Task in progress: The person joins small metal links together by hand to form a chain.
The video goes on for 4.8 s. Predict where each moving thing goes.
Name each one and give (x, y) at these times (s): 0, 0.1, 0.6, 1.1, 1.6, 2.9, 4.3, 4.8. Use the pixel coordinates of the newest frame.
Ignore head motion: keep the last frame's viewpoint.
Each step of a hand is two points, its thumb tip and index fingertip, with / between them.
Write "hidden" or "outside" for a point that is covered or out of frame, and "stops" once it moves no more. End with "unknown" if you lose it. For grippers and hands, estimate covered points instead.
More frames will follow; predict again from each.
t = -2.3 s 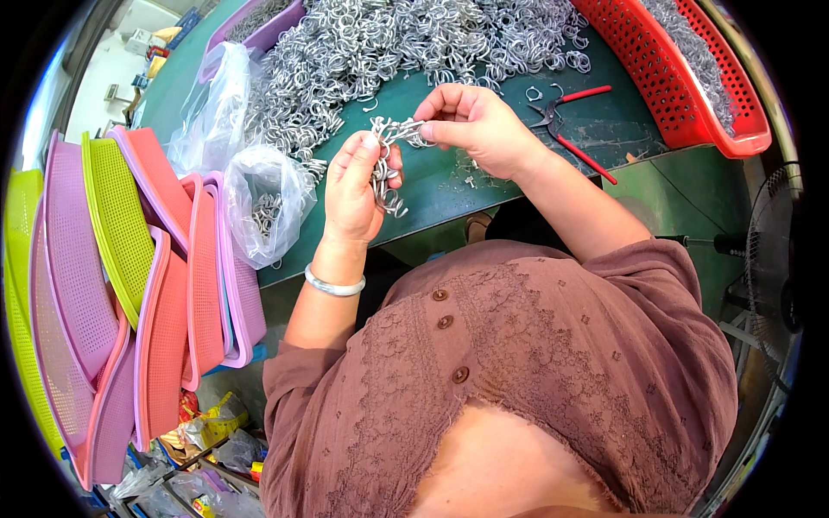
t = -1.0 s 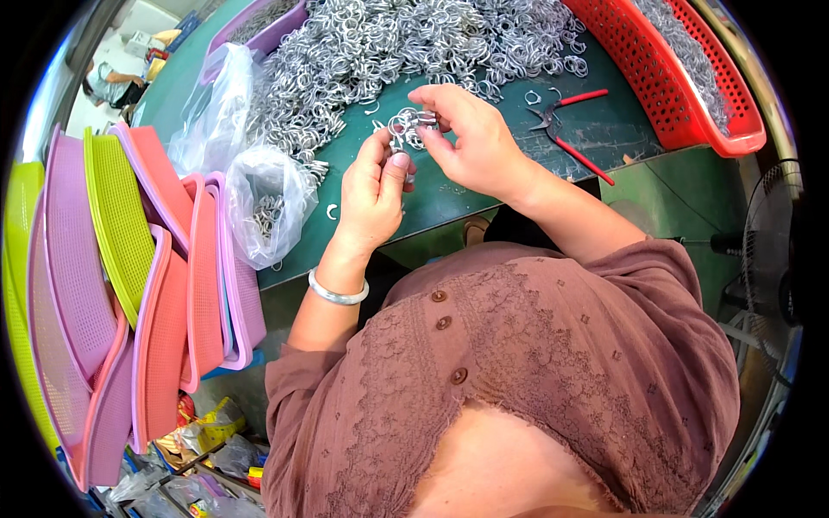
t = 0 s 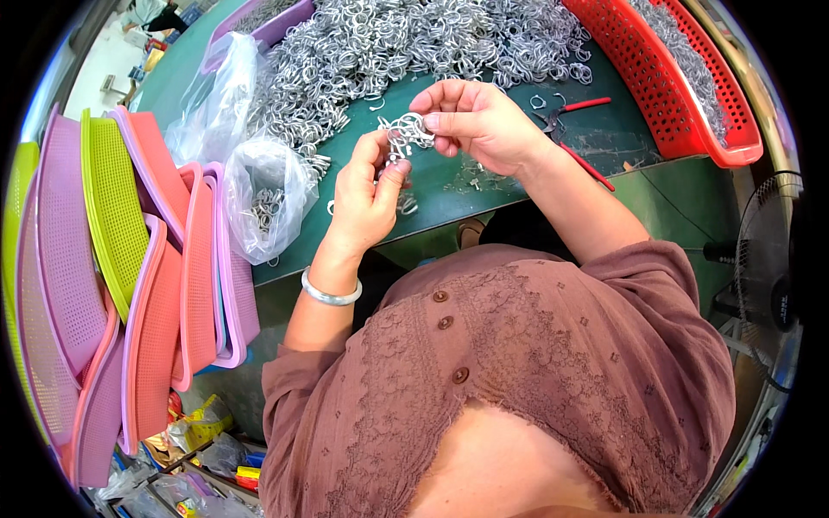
bunch of silver metal links: (405, 136) (404, 135) (409, 143) (413, 145) (427, 141) (414, 143) (406, 140) (396, 141)
left hand: (400, 162)/(400, 139) (397, 160)/(394, 137) (420, 159)/(400, 135) (408, 152)/(405, 133) (412, 140)/(414, 132) (385, 117)/(404, 122) (383, 131)/(417, 125) (374, 133)/(400, 126)
right hand: (427, 118)/(416, 109) (429, 115)/(418, 109) (428, 126)/(417, 125) (434, 145)/(429, 143) (440, 130)/(441, 138) (424, 105)/(404, 99) (447, 116)/(440, 99) (419, 162)/(424, 141)

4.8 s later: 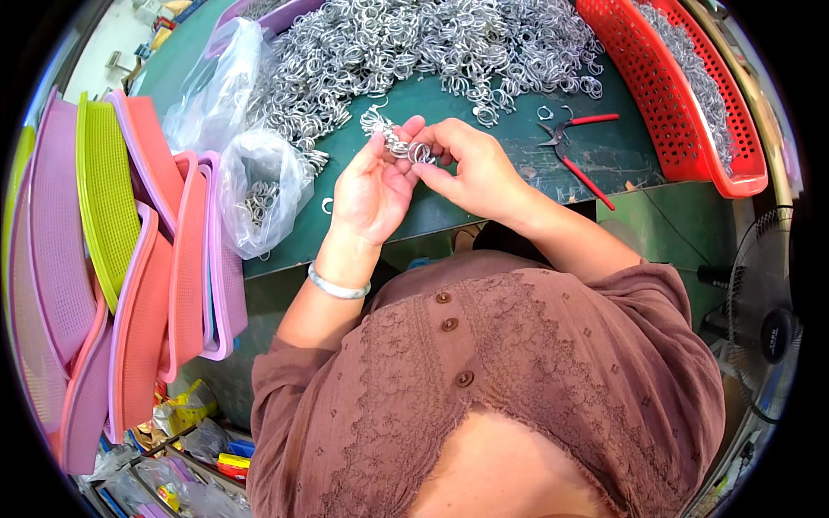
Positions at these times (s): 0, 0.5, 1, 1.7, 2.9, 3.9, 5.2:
bunch of silver metal links: (398, 142) (400, 140) (417, 150) (418, 155) (409, 164) (367, 178) (361, 170)
left hand: (375, 132)/(402, 127) (385, 154)/(402, 151) (422, 170)/(412, 138) (419, 171)/(411, 148) (407, 158)/(401, 146) (339, 139)/(377, 140) (355, 157)/(380, 155)
right hand: (419, 166)/(426, 145) (430, 150)/(425, 134) (427, 136)/(415, 135) (423, 146)/(416, 141) (423, 136)/(414, 138) (426, 151)/(408, 131) (372, 129)/(383, 135)

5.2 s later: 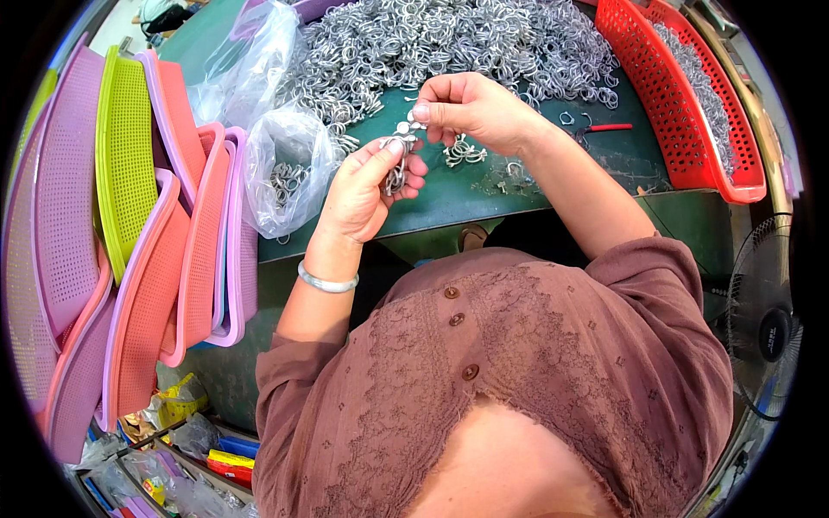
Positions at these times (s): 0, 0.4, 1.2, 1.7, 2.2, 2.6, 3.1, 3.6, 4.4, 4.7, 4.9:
bunch of silver metal links: (399, 155) (398, 156) (404, 155) (407, 160) (405, 158) (405, 159) (409, 144) (405, 142) (406, 140) stops
left hand: (393, 142)/(416, 143) (388, 140)/(415, 146) (389, 137)/(416, 144) (390, 136)/(422, 149) (385, 126)/(420, 149) (389, 126)/(416, 145) (384, 120)/(400, 133) (375, 118)/(396, 131) (394, 138)/(395, 121) (404, 139)/(388, 109) (406, 139)/(388, 106)
right hand: (415, 115)/(423, 123) (424, 109)/(422, 121) (433, 116)/(417, 113) (434, 132)/(426, 128) (430, 134)/(427, 126) (433, 133)/(431, 125) (426, 130)/(420, 107) (427, 127)/(420, 114) (430, 118)/(424, 103) (430, 125)/(420, 112) (433, 131)/(412, 110)

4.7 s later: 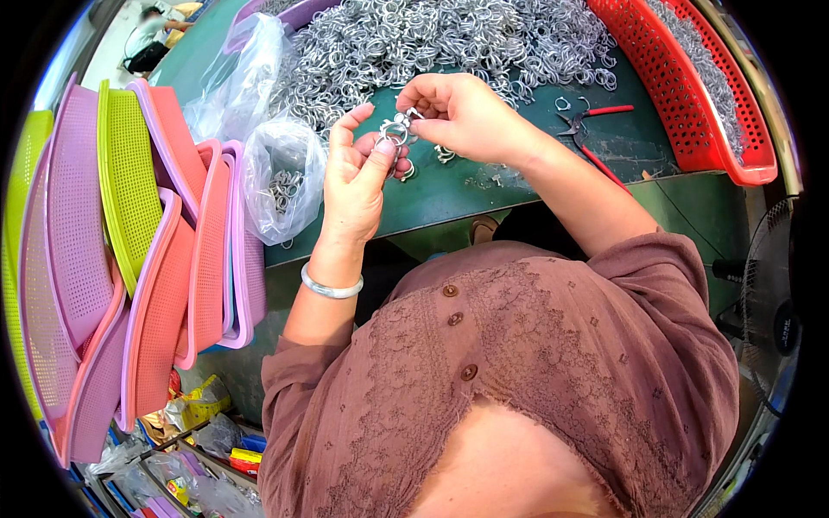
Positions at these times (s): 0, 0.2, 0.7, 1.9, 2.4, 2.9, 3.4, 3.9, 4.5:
bunch of silver metal links: (395, 137) (394, 137) (394, 138) (388, 147) (398, 149) (395, 144) (395, 149) stops
left hand: (389, 140)/(374, 111) (391, 141)/(373, 109) (387, 139)/(379, 112) (378, 146)/(378, 108) (395, 152)/(394, 137) (382, 143)/(387, 122) (379, 146)/(394, 126) (376, 142)/(389, 124) (377, 144)/(385, 129)
right hand: (416, 124)/(405, 111) (417, 130)/(395, 111) (424, 132)/(399, 114) (418, 130)/(396, 116) (425, 124)/(406, 115) (425, 128)/(404, 114) (428, 129)/(407, 119) (419, 138)/(415, 137) (414, 139)/(416, 139)

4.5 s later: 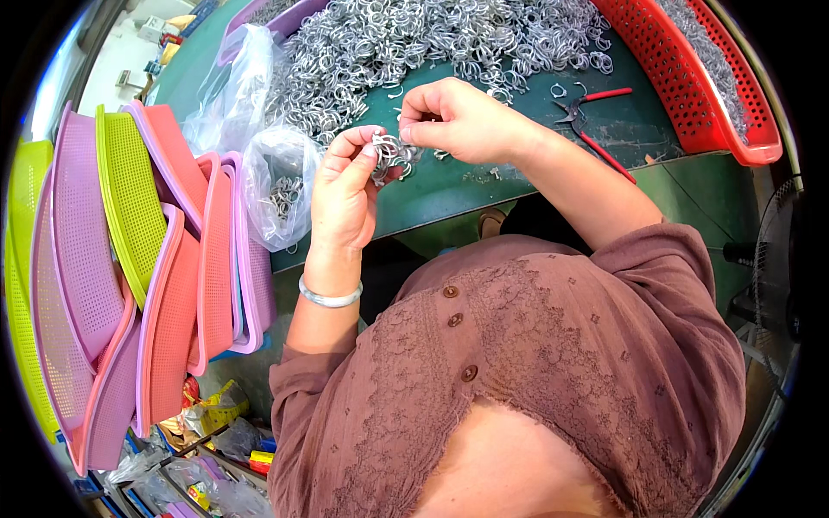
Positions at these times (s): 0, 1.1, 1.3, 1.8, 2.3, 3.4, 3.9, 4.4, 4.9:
bunch of silver metal links: (391, 155) (384, 166) (380, 163) (385, 160) (400, 150) (400, 142) (407, 152) (418, 160) (418, 166)
left hand: (370, 146)/(377, 130) (368, 150)/(378, 141) (366, 144)/(374, 137) (367, 136)/(386, 131) (399, 154)/(389, 127) (407, 147)/(395, 133) (408, 150)/(401, 134) (412, 155)/(411, 134) (409, 150)/(411, 131)
right hand: (406, 138)/(409, 138) (400, 145)/(403, 145) (404, 157)/(388, 142) (404, 160)/(400, 144) (415, 143)/(417, 135) (418, 133)/(407, 114) (421, 137)/(407, 128) (430, 137)/(418, 131) (428, 148)/(405, 135)

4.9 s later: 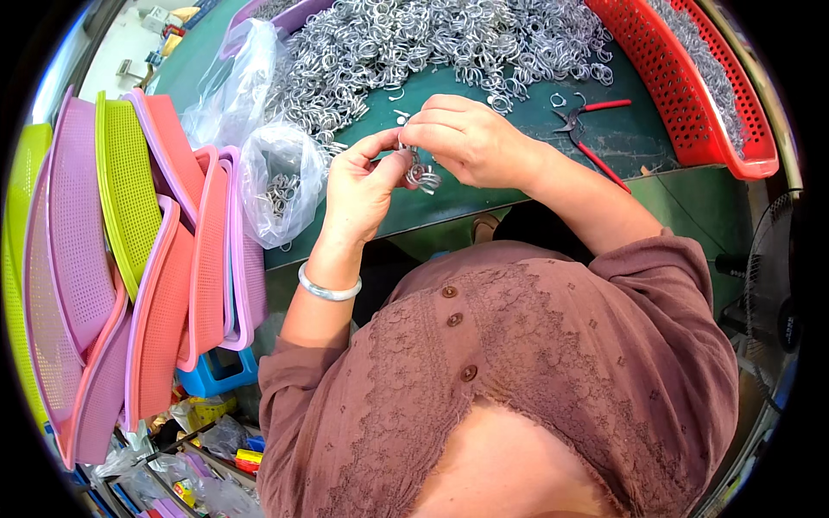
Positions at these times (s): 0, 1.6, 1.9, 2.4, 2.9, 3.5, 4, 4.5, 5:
bunch of silver metal links: (417, 168) (402, 135) (402, 135) (400, 135) (400, 137) (401, 140) (404, 147) (383, 154) (378, 169)
left hand: (408, 152)/(411, 133) (417, 154)/(401, 127) (411, 150)/(397, 123) (408, 149)/(380, 104) (404, 153)/(398, 115) (408, 148)/(402, 125) (403, 147)/(410, 127) (381, 140)/(391, 122) (370, 154)/(379, 141)
right hand: (428, 151)/(406, 137) (425, 124)/(407, 106) (427, 125)/(409, 107) (427, 117)/(409, 91) (428, 121)/(404, 94) (421, 122)/(405, 99) (422, 131)/(399, 111) (429, 116)/(419, 89) (438, 153)/(429, 138)

